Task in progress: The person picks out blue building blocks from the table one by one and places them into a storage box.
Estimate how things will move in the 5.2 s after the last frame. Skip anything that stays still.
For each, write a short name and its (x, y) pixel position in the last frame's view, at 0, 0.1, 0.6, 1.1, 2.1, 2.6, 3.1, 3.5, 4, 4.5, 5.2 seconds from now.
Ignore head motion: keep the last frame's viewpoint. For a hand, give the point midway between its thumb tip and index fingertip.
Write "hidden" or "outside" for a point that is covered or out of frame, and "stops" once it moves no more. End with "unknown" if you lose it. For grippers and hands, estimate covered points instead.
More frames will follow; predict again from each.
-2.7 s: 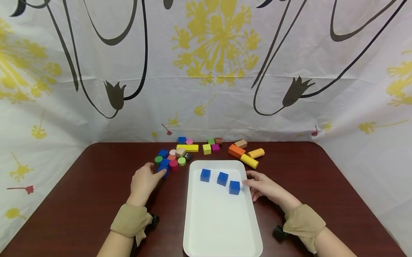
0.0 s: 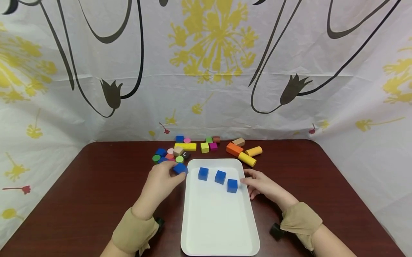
blue cube block: (180, 169) (184, 171) (200, 179) (224, 187) (229, 200) (228, 203) stops
left hand: (187, 172) (190, 174) (207, 182) (230, 190) (235, 202) (234, 207) (234, 207) (233, 206) (233, 207) (232, 199) (206, 161)

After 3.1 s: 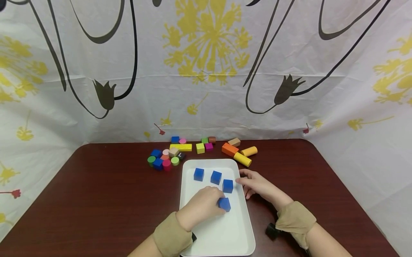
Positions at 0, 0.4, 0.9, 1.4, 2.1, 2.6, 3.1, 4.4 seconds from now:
left hand: (229, 207) (229, 207) (229, 207) (227, 200) (201, 161) (186, 144) (177, 129) (180, 133)

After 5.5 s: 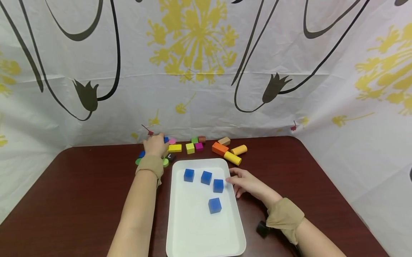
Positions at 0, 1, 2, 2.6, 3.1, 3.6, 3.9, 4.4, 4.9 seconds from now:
blue cube block: (165, 140) (164, 139) (179, 130) (189, 142) (199, 155) (205, 169) (205, 175) (204, 181) (205, 185)
left hand: (170, 139) (169, 139) (186, 129) (197, 142) (207, 155) (213, 169) (213, 175) (212, 182) (212, 188)

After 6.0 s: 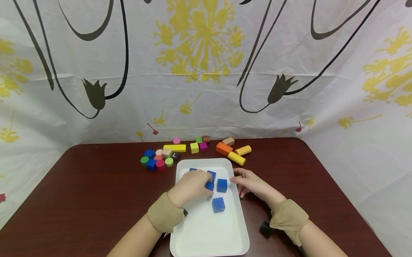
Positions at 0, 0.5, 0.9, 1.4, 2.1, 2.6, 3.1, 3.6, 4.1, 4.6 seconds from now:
left hand: (217, 190) (217, 186) (209, 173) (194, 165) (166, 149) (158, 146) (156, 147) (155, 149) (158, 151) (157, 153)

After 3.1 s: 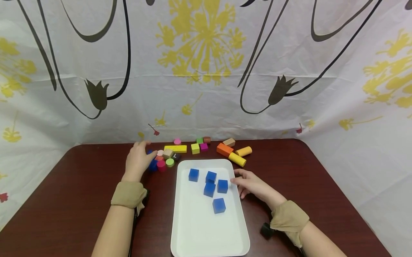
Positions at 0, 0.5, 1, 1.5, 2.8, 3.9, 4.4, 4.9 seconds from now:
blue cube block: (150, 152) (150, 152) (151, 152) (151, 154) (150, 148) (172, 151) (185, 162) (196, 171)
left hand: (157, 147) (156, 149) (159, 151) (158, 153) (156, 147) (180, 148) (194, 161) (203, 172)

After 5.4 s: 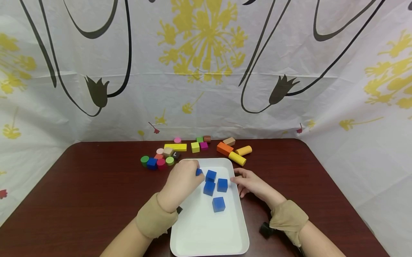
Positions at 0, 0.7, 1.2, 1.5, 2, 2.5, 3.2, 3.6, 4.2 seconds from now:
blue cube block: (198, 173) (201, 175) (200, 178) (199, 181) (199, 182) (199, 182) (199, 183) (196, 186) (196, 186)
left hand: (206, 174) (208, 176) (206, 180) (205, 182) (205, 183) (206, 184) (206, 183) (206, 178) (192, 163)

